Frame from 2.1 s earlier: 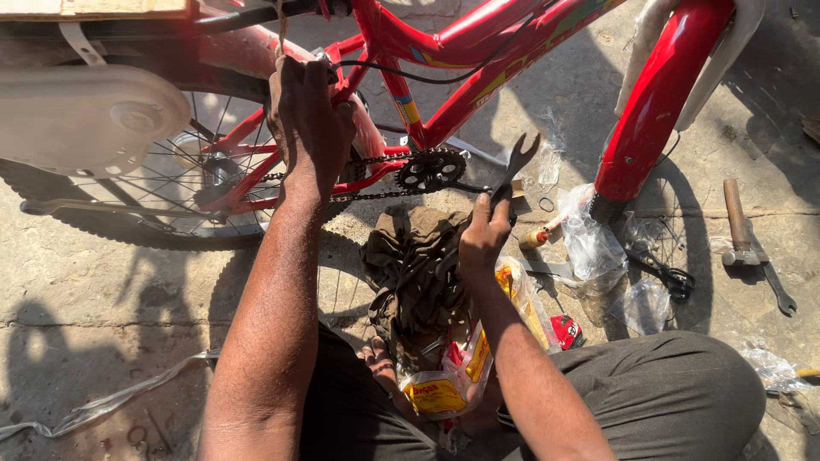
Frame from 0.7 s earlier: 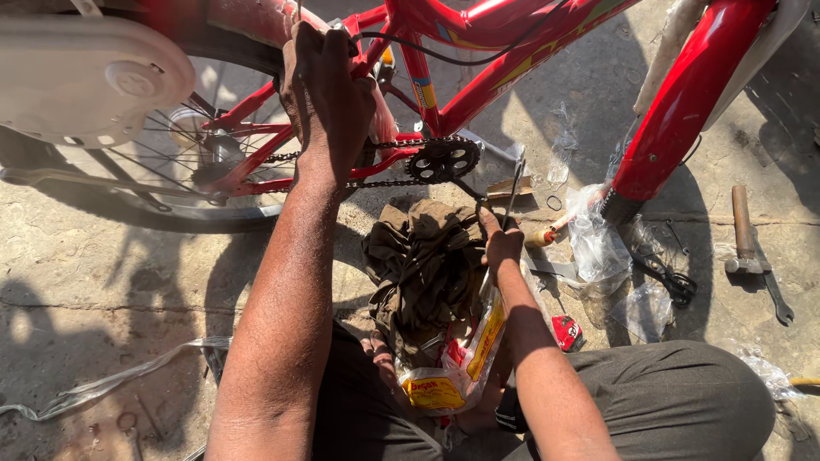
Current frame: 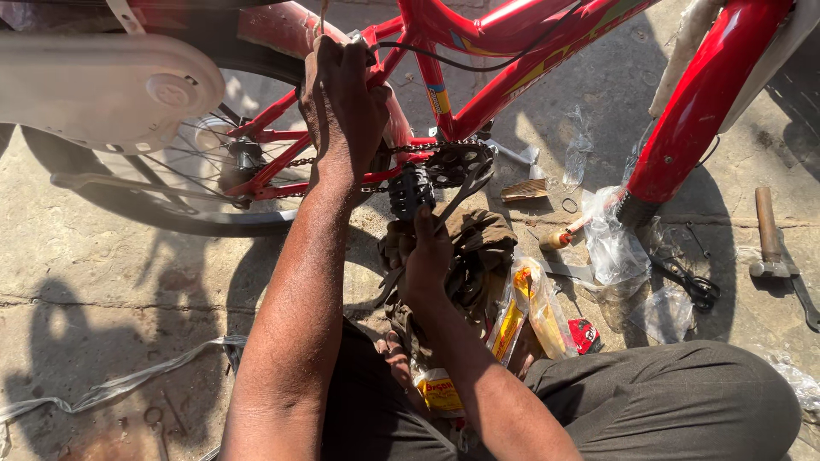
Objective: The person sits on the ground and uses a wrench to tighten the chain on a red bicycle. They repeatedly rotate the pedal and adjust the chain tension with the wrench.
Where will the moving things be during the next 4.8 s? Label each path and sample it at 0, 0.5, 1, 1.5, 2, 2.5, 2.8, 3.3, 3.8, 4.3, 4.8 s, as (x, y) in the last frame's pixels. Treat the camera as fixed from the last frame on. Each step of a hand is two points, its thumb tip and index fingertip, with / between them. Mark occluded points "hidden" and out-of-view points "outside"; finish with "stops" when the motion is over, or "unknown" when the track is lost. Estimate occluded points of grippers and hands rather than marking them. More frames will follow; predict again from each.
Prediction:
large dark open-ended wrench: (436, 227) (456, 203) (428, 210) (506, 188) (478, 197) (445, 206) (462, 204) (465, 199) (460, 198) (539, 160) (573, 144)
red bicycle: (436, 90) (440, 86) (435, 85) (442, 83) (450, 76) (441, 91) (440, 87) (451, 81) stops
black bicycle pedal: (410, 192) (406, 196) (411, 186) (464, 172) (445, 154) (425, 183) (437, 189) (440, 187) (431, 208) (459, 193) (509, 171)
left hand: (380, 86)/(366, 55) (381, 86)/(365, 51) (373, 91)/(361, 56) (387, 92)/(372, 52) (364, 88)/(360, 48) (376, 93)/(350, 68) (340, 118)/(311, 120) (349, 133)/(324, 160) (419, 186)/(426, 189) (459, 188)/(474, 185) (528, 179)/(505, 182)
right hand: (424, 210)/(409, 224) (433, 208)/(440, 210) (424, 195)/(415, 195) (477, 176)/(478, 172) (464, 180)/(466, 190) (435, 182)/(430, 185) (446, 182)/(441, 186) (442, 187)/(439, 194) (434, 201)/(433, 211) (539, 171)/(537, 161) (570, 154)/(562, 140)

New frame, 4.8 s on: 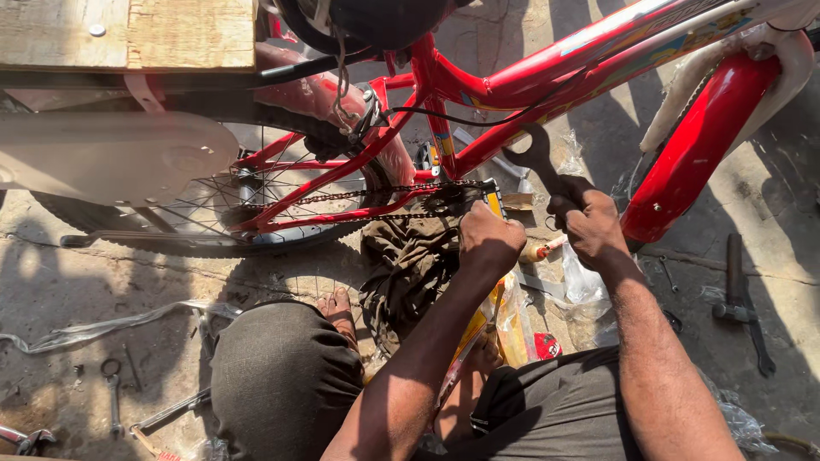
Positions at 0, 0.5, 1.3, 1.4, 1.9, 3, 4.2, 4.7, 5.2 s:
large dark open-ended wrench: (560, 190) (539, 178) (534, 182) (535, 176) (503, 252) (430, 325) (428, 310) (453, 289) (511, 236)
black bicycle pedal: (491, 209) (492, 208) (490, 212) (490, 209) (500, 216) (512, 203) (475, 264) stops
left hand: (508, 220)/(486, 218) (512, 222)/(491, 223) (509, 226)/(489, 226) (509, 226)/(490, 226) (486, 209)/(469, 218) (334, 53)/(318, 48) (336, 43)/(321, 39) (371, 58)/(355, 30) (417, 111)/(401, 94)
right hand: (552, 205)/(547, 187) (525, 179)/(509, 158) (523, 186)/(511, 165) (519, 187)/(509, 162) (500, 253)/(495, 247) (507, 219)/(521, 178) (433, 292)/(431, 296) (447, 303)/(463, 298) (526, 243)/(526, 242)

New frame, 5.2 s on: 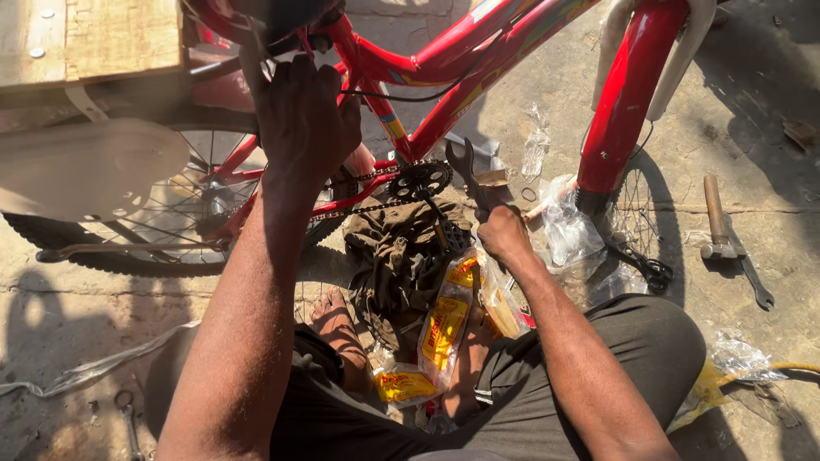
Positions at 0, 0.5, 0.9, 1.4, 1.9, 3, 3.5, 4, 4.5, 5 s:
large dark open-ended wrench: (484, 205) (509, 202) (465, 218) (473, 195) (449, 207) (417, 258) (448, 215) (485, 185) (491, 174) (487, 186)
black bicycle pedal: (455, 239) (455, 239) (455, 239) (455, 239) hidden (408, 248) (373, 238) (373, 238) (375, 222) (385, 214)
left hand: (356, 96)/(337, 83) (353, 98)/(333, 76) (357, 100)/(333, 79) (361, 112)/(344, 90) (359, 124)/(349, 80) (340, 79)/(330, 89) (345, 97)/(329, 100) (343, 99)/(332, 100) (389, 215)/(380, 228) (386, 198)/(386, 198)
right hand: (498, 208)/(498, 208) (500, 199)/(493, 203) (464, 210)/(467, 212) (466, 210)/(478, 197) (456, 213)/(453, 200) (408, 252)/(418, 248) (450, 221)/(450, 218) (479, 217)/(475, 219) (479, 208)/(481, 221) (480, 194)/(491, 185)

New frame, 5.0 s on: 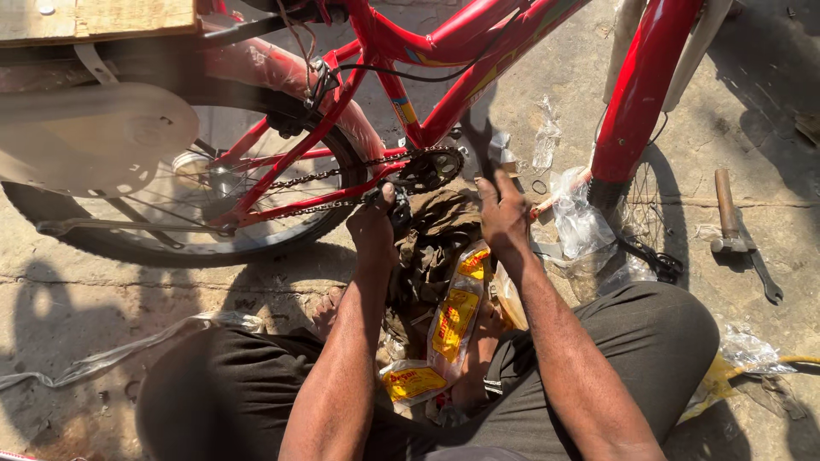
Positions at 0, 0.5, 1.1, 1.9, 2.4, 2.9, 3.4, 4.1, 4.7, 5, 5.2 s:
large dark open-ended wrench: (492, 179) (478, 205) (485, 200) (487, 187) (510, 169) (454, 177) (419, 237) hidden hidden hidden hidden
red bicycle: (401, 100) (401, 100) (401, 100) (401, 100) (401, 100) (401, 100) (365, 104) (380, 104) stops
black bicycle pedal: (388, 205) (421, 191) (421, 186) (421, 183) (418, 181) (417, 175) (421, 242) (435, 242) (402, 188) (419, 246) (488, 203)
left hand: (390, 189)/(389, 189) (418, 174)/(402, 177) (416, 171)/(416, 180) (416, 169)/(419, 179) (425, 172)/(416, 175) (360, 141)/(345, 151) (241, 19)/(211, 3) (286, 72)/(281, 59) (288, 48)/(285, 41) (288, 58)/(284, 35) (295, 60)/(289, 32)
right hand: (485, 187)/(496, 178) (487, 213)/(486, 217) (490, 212)/(493, 211) (504, 206)/(501, 195) (507, 183)/(510, 167) (438, 179)/(447, 187) (407, 238)/(427, 245) (449, 239)/(453, 246) (398, 203)/(423, 204) (428, 240)/(429, 241) (508, 197)/(499, 206)

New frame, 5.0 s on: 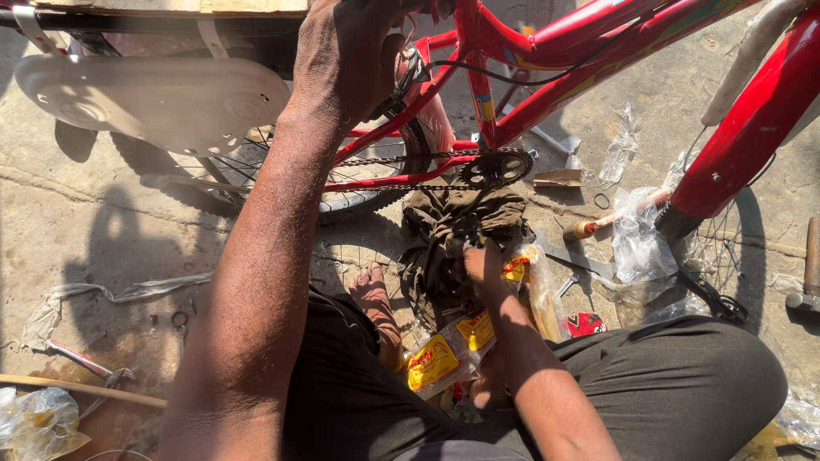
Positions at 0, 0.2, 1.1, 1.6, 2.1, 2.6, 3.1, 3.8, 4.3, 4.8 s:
large dark open-ended wrench: hidden hidden hidden hidden hidden (507, 278) (472, 230) (441, 236) (422, 227) (427, 248)
black bicycle pedal: (471, 243) (556, 214) (552, 181) (498, 237) (471, 233) stops
left hand: (395, 33)/(399, 8) (402, 37)/(405, 6) (397, 35)/(396, 20) (391, 39)/(392, 19) (399, 32)/(397, 18) (408, 31)/(413, 14) (404, 38)/(397, 26) (401, 54)/(397, 30) (411, 43)/(404, 17) (422, 52)/(411, 34)
right hand: (476, 238)/(476, 239) (571, 209)/(558, 216) (551, 182)/(548, 197) (476, 249)/(483, 256) (480, 256)/(490, 263) (495, 261)/(506, 268) (462, 241)/(462, 247) (424, 235)/(422, 241) (417, 231)/(415, 239) (419, 258)/(419, 258)

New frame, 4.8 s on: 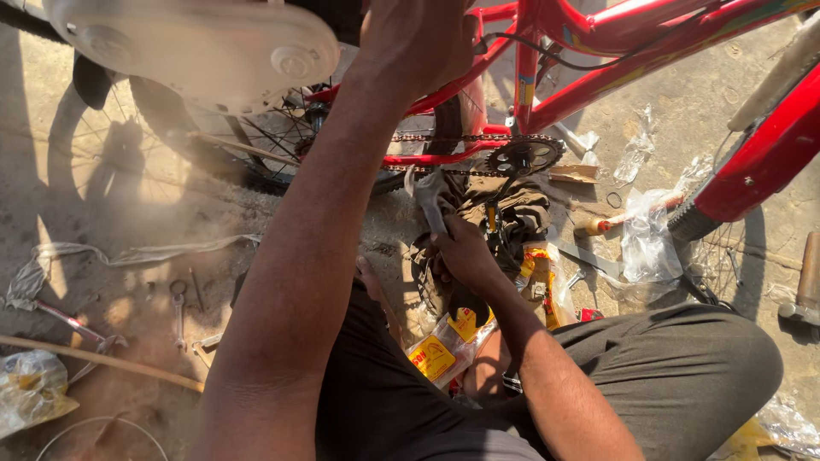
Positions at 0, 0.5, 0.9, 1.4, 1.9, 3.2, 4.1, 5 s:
large dark open-ended wrench: (441, 233) (463, 171) (464, 198) (458, 198) (494, 191) (426, 277) stops
black bicycle pedal: (495, 224) hidden hidden hidden hidden (494, 219) (584, 181) (527, 234)
left hand: (468, 23)/(460, 2) (462, 27)/(455, 6) (467, 28)/(455, 7) (459, 29)/(452, 16) (461, 25)/(451, 10) (455, 12)/(448, 12) outside (444, 17)/(442, 16)
right hand: (435, 242)/(434, 242) (473, 189)/(458, 174) (467, 203)/(468, 184) (456, 193)/(463, 167) (484, 207)/(489, 191) (474, 227)/(502, 217) (588, 186)/(578, 179) (529, 229)/(524, 235)

